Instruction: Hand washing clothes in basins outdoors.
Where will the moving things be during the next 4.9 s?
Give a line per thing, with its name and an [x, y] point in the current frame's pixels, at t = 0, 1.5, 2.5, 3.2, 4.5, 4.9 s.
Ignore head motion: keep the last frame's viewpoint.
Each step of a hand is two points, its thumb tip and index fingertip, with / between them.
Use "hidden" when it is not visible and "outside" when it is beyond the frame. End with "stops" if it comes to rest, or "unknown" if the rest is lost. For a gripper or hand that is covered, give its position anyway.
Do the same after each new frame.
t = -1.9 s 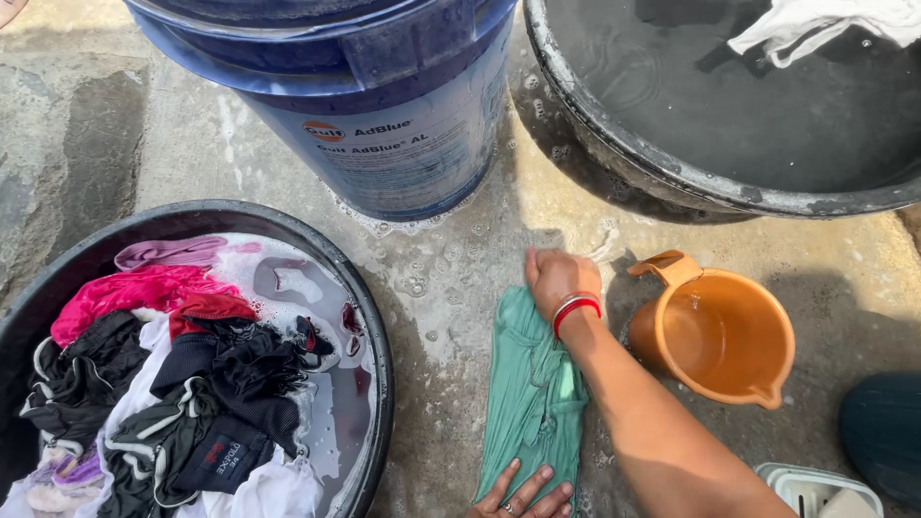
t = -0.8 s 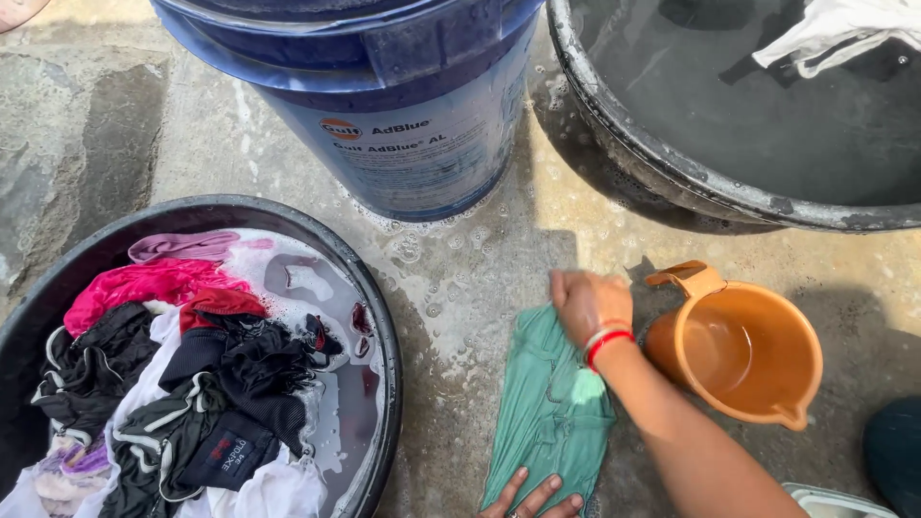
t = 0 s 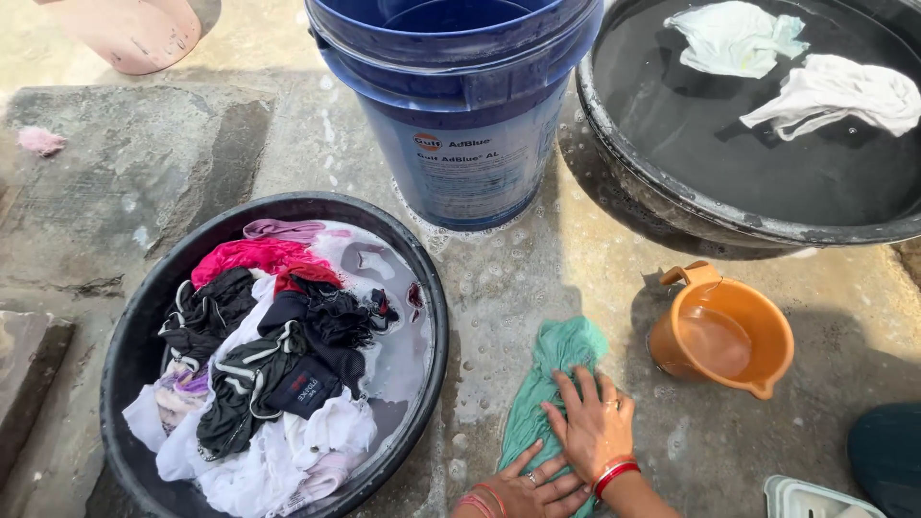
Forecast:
green cloth garment: [554, 388] [610, 453] [547, 395] [663, 501] outside outside
left hand: outside/[578, 498] [545, 387]/[590, 418] [456, 302]/[463, 338] [636, 434]/[625, 407] outside outside
right hand: [543, 401]/[553, 359] [695, 412]/[643, 446] [653, 476]/[636, 437] outside/[628, 373] [679, 497]/[655, 510] [692, 379]/[688, 377]

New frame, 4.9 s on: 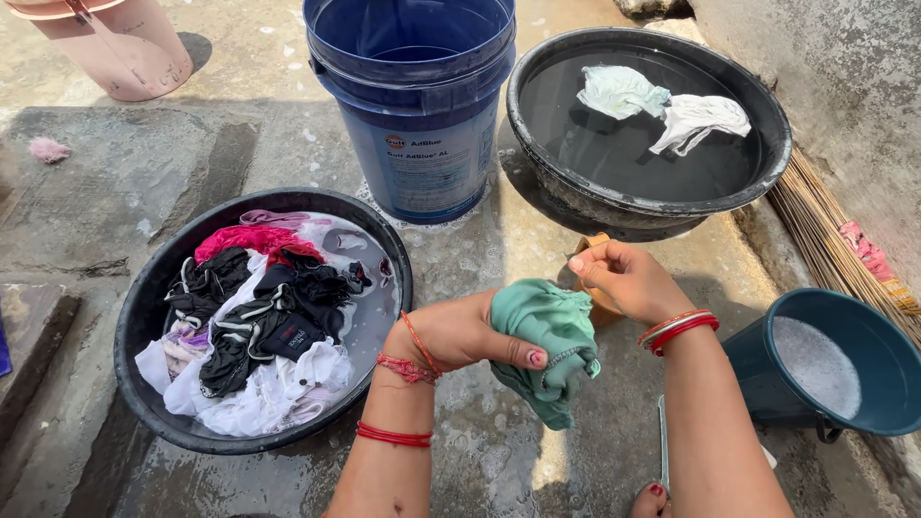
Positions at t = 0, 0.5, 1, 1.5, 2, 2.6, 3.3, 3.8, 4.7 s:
green cloth garment: [544, 342] [517, 327] [493, 349] [488, 346] [510, 349] [518, 343] [502, 315] [504, 294] [525, 300]
orange plastic mug: [597, 295] [613, 280] [590, 330] [525, 373] [623, 321] [633, 336] stops
left hand: [540, 360]/[561, 341] [517, 342]/[543, 321] [441, 384]/[415, 372] [466, 377]/[463, 359] [484, 343]/[476, 338] [492, 304]/[509, 334] [469, 283]/[494, 311] [505, 276]/[499, 267] [465, 258]/[456, 234]
right hand: [577, 269]/[578, 277] [613, 307]/[619, 305] [613, 325]/[620, 325] [546, 371]/[561, 359] [614, 340]/[623, 332] [507, 305]/[504, 322] [502, 277]/[500, 308] [525, 259]/[512, 247] [545, 277]/[548, 261]

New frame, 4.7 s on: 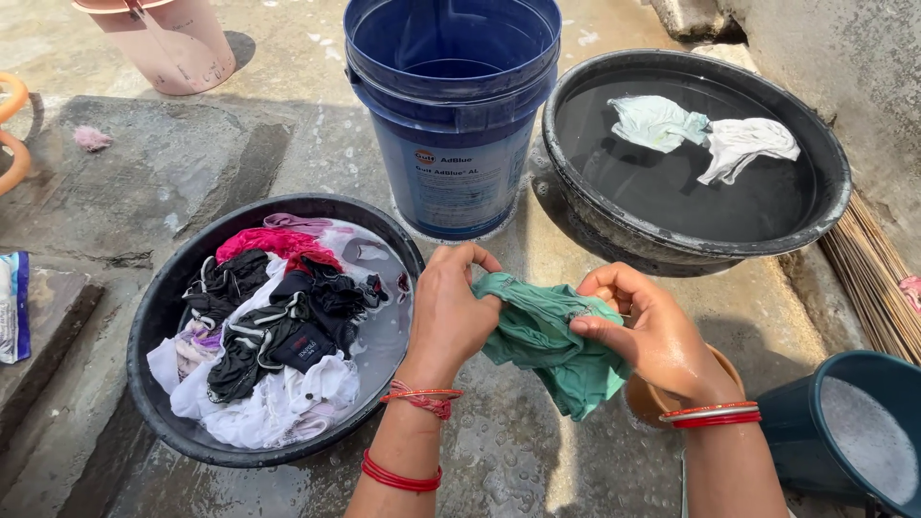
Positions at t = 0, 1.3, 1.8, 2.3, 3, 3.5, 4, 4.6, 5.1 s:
green cloth garment: [554, 340] [567, 417] [526, 433] [514, 424] [496, 397] [531, 427] [514, 459] [520, 370] [511, 339]
left hand: [492, 289]/[485, 263] [521, 295]/[526, 330] [513, 298]/[532, 335] [521, 297]/[534, 338] [553, 293]/[566, 337] [512, 284]/[541, 328] [529, 289]/[538, 326] [509, 322]/[502, 325] [513, 312]/[535, 315]
right hand: [578, 317]/[582, 299] [546, 296]/[535, 347] [535, 294]/[532, 349] [556, 277]/[551, 328] [578, 265]/[574, 313] [540, 272]/[544, 317] [546, 302]/[533, 342] [547, 315]/[542, 329] [494, 331]/[492, 322]

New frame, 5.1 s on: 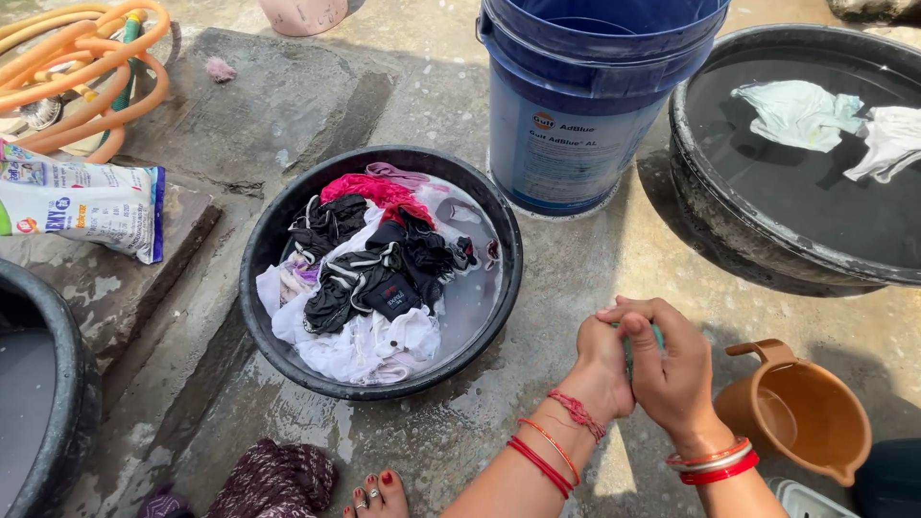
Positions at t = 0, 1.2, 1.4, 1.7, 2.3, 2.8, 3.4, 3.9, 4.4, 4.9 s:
green cloth garment: [651, 335] [862, 142] stops
orange plastic mug: [796, 416] [796, 416] [803, 398] [848, 386] [879, 397] stops
maroon Jack & Jones underwear: hidden hidden hidden [491, 328] [565, 264] [621, 332] [615, 310] [612, 335] [626, 347] [641, 323]
left hand: [626, 308]/[652, 315] [489, 310]/[481, 292] [486, 317]/[471, 310] [473, 319]/[478, 311] [520, 220]/[496, 223] [580, 268]/[577, 266] [605, 282]/[594, 295] [597, 289]/[595, 312] [607, 296]/[602, 312] [604, 299]/[596, 323]
right hand: [627, 324]/[621, 314] [739, 377]/[789, 360] [752, 425]/[802, 360] [790, 417]/[846, 354] [581, 338]/[596, 274] [698, 320]/[698, 327] [618, 300]/[613, 311] [610, 303]/[605, 323] [621, 308]/[612, 322] [707, 311]/[687, 327]

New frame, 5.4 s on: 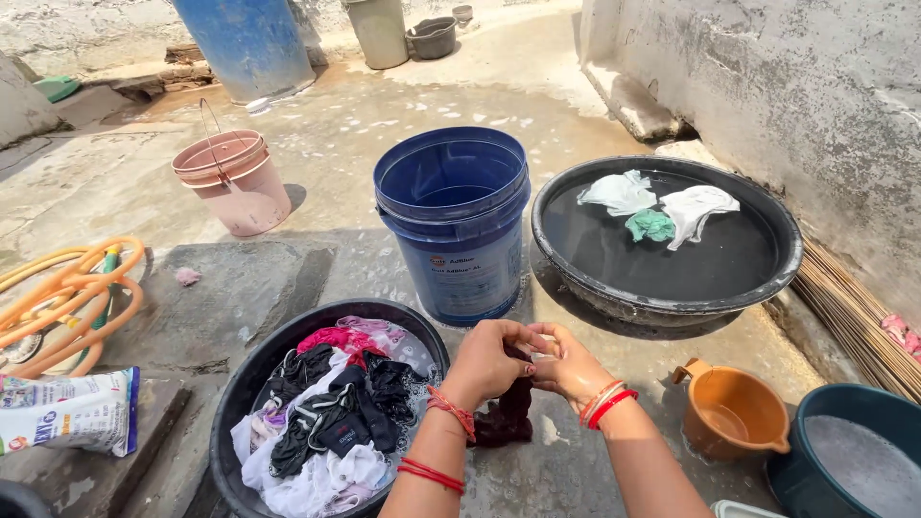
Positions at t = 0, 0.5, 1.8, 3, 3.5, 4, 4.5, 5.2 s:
maroon Jack & Jones underwear: [507, 406] [507, 508] [568, 478] [585, 486] [504, 474] [581, 502] [534, 473] outside
left hand: [531, 364]/[534, 343] [499, 449]/[501, 403] [488, 409]/[502, 405] [559, 447]/[635, 418] [426, 438]/[459, 428] [491, 465]/[505, 447] [566, 415]/[559, 396] [531, 481]/[508, 434]
right hand: [536, 361]/[537, 332] [552, 398]/[543, 399] [558, 425]/[554, 428] [529, 472]/[530, 442] [563, 468]/[553, 457] [576, 418]/[546, 384] [591, 427]/[562, 394] [546, 410]/[553, 430]

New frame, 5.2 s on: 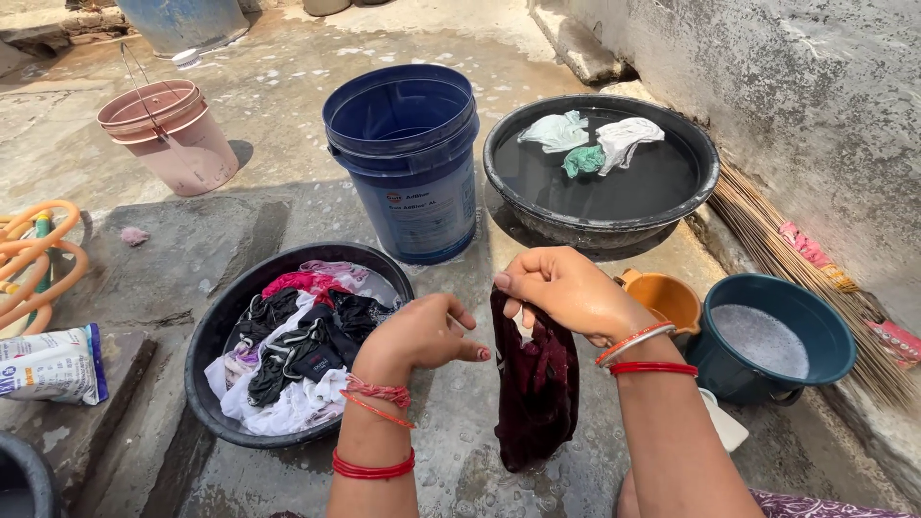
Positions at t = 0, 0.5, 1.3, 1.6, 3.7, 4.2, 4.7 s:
maroon Jack & Jones underwear: [535, 381] [554, 329] [505, 308] [491, 337] hidden [479, 303] [483, 327]
white soap bar: [727, 427] [727, 427] [727, 427] hidden [439, 331] [518, 265] [557, 287]
left hand: [490, 350]/[469, 318] [460, 333]/[468, 336] [421, 351]/[400, 320] [430, 359]/[406, 346] unknown
right hand: [499, 283]/[506, 302] [630, 246]/[622, 235] [629, 326]/[617, 311] [673, 428]/[696, 415] [439, 342]/[426, 330] [503, 262]/[514, 244] [543, 281]/[554, 274]

